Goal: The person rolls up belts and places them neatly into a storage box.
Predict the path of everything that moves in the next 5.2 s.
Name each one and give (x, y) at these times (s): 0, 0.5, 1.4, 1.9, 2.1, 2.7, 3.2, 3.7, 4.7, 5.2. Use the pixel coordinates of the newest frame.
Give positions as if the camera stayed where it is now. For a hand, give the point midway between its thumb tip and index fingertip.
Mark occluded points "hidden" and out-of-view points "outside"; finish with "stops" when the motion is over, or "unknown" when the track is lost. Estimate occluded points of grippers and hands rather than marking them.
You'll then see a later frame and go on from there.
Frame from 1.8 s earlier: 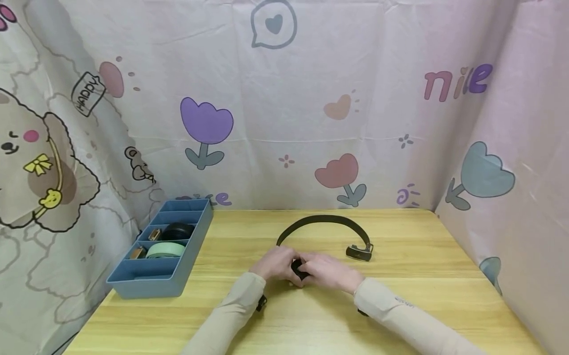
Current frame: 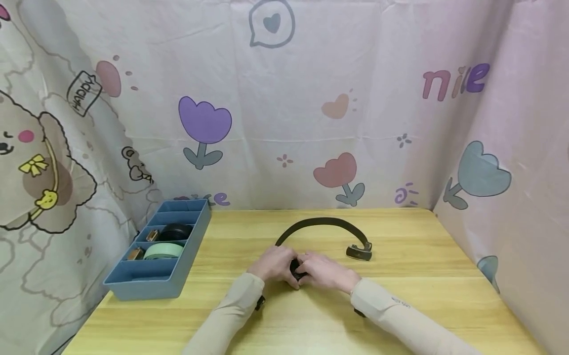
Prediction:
right hand: (291, 286) (294, 286) (294, 285) (298, 283) (293, 284) (292, 282) (296, 278) (292, 281) (345, 245) (349, 250)

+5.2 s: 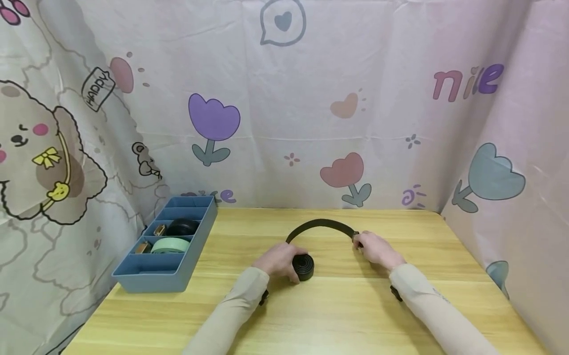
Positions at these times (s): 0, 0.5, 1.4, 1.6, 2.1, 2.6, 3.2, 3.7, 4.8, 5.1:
right hand: (354, 250) (347, 243) (300, 274) (301, 273) (299, 280) (300, 279) (300, 280) (297, 280) (294, 276) (291, 274)

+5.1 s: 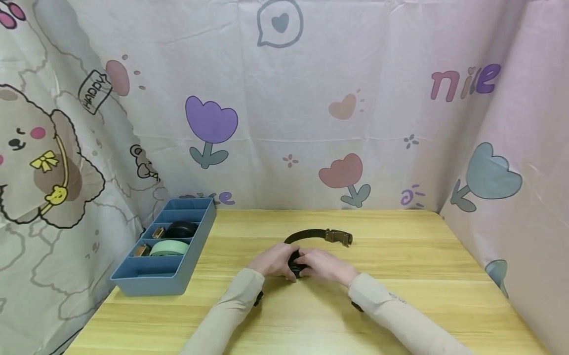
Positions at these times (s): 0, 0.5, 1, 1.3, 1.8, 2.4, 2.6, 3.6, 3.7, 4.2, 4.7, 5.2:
left hand: (292, 273) (293, 268) (289, 262) (294, 267) (292, 272) (292, 273) (292, 272) (293, 270) (292, 272) (294, 270) stops
right hand: (291, 276) (291, 276) (290, 276) (292, 275) (292, 275) (293, 276) (293, 275) (294, 273) (294, 273) (296, 271) (306, 247) (300, 254)

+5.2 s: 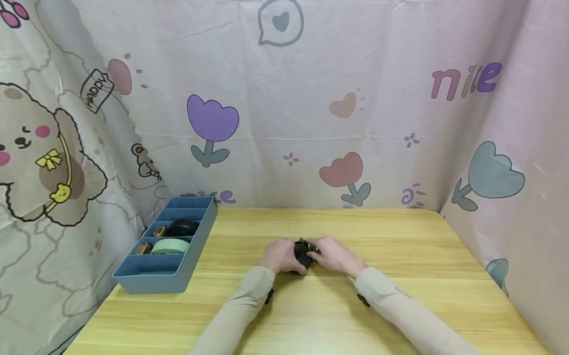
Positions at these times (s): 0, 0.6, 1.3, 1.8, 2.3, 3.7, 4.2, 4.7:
left hand: (294, 266) (302, 262) (300, 264) (302, 249) (296, 247) (295, 260) (296, 262) (281, 259)
right hand: (300, 252) (296, 266) (300, 256) (297, 240) (296, 248) (296, 255) (298, 262) (288, 257)

